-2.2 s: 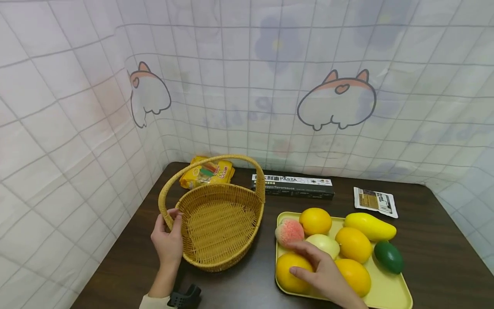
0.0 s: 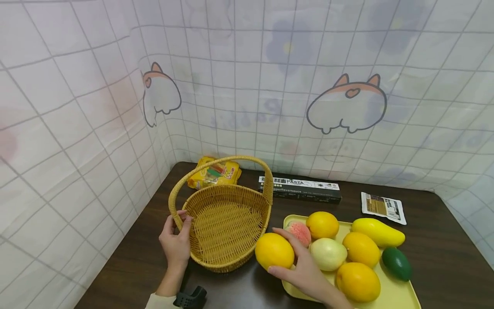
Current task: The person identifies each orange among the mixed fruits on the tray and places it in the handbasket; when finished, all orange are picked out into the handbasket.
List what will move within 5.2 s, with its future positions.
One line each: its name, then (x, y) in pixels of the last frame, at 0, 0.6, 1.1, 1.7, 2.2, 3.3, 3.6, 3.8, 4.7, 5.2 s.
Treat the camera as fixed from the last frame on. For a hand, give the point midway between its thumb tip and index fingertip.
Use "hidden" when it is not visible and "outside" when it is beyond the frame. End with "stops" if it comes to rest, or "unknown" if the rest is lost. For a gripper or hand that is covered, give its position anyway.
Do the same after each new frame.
orange: (275, 251) (253, 236) (231, 233) (217, 218) (209, 220) (206, 226) stops
right hand: (270, 242) (247, 230) (226, 228) (215, 209) (208, 213) (210, 220) (211, 216) (214, 216) (251, 238) (274, 247)

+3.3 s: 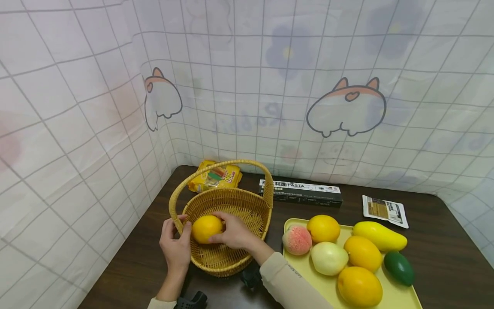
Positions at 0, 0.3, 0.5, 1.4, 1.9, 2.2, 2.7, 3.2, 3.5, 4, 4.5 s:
right hand: (211, 223) (211, 219) (214, 219) (252, 241) (274, 251) (282, 256) (313, 246) (348, 238) (363, 241) (360, 256) (356, 270)

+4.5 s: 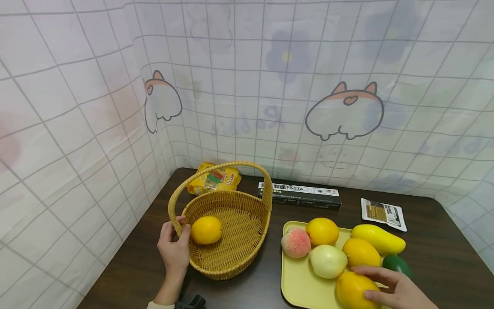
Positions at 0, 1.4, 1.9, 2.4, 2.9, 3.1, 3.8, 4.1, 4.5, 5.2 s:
orange: (358, 291) (363, 277) (335, 267) (297, 256) (264, 249) (255, 248) (236, 247) (228, 248) (222, 252) (218, 254)
right hand: (355, 273) (354, 259) (328, 251) (292, 242) (260, 237) (252, 237) (232, 238) (224, 239) (217, 244) (213, 248)

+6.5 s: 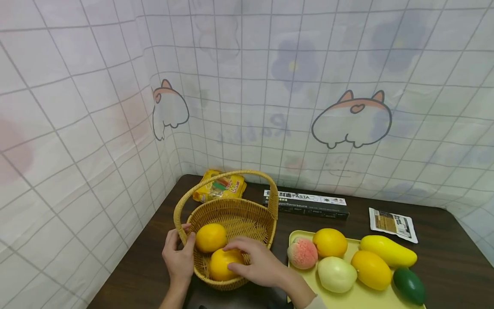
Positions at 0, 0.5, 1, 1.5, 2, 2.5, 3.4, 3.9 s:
right hand: (226, 253) (243, 250) (267, 237) (296, 223) (328, 215) (325, 219) (319, 232) (318, 232)

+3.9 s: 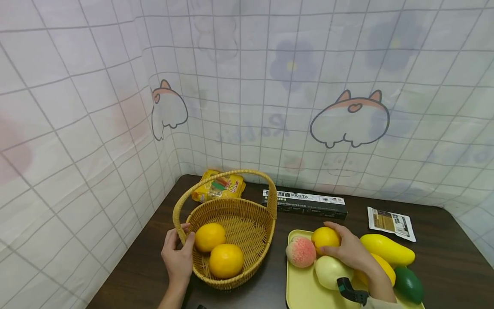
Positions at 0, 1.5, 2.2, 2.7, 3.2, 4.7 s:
orange: (326, 240) (315, 221) (273, 231) (253, 237) (242, 230) (237, 225)
right hand: (317, 231) (308, 213) (267, 223) (249, 230) (237, 222) (234, 217)

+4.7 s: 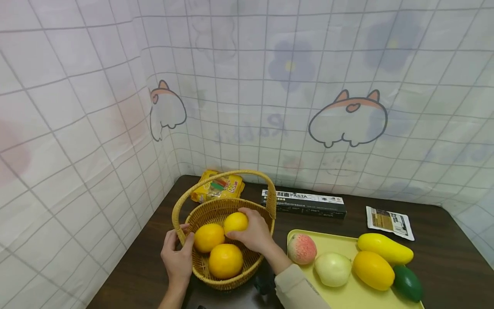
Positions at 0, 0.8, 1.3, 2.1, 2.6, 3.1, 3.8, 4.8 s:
orange: (374, 270) (374, 270) (374, 270) (374, 270) (374, 270) (374, 270) (374, 270) (370, 280)
right hand: (234, 217) (233, 216) (238, 225) (282, 239) (328, 228) (354, 237) (366, 245) (356, 257)

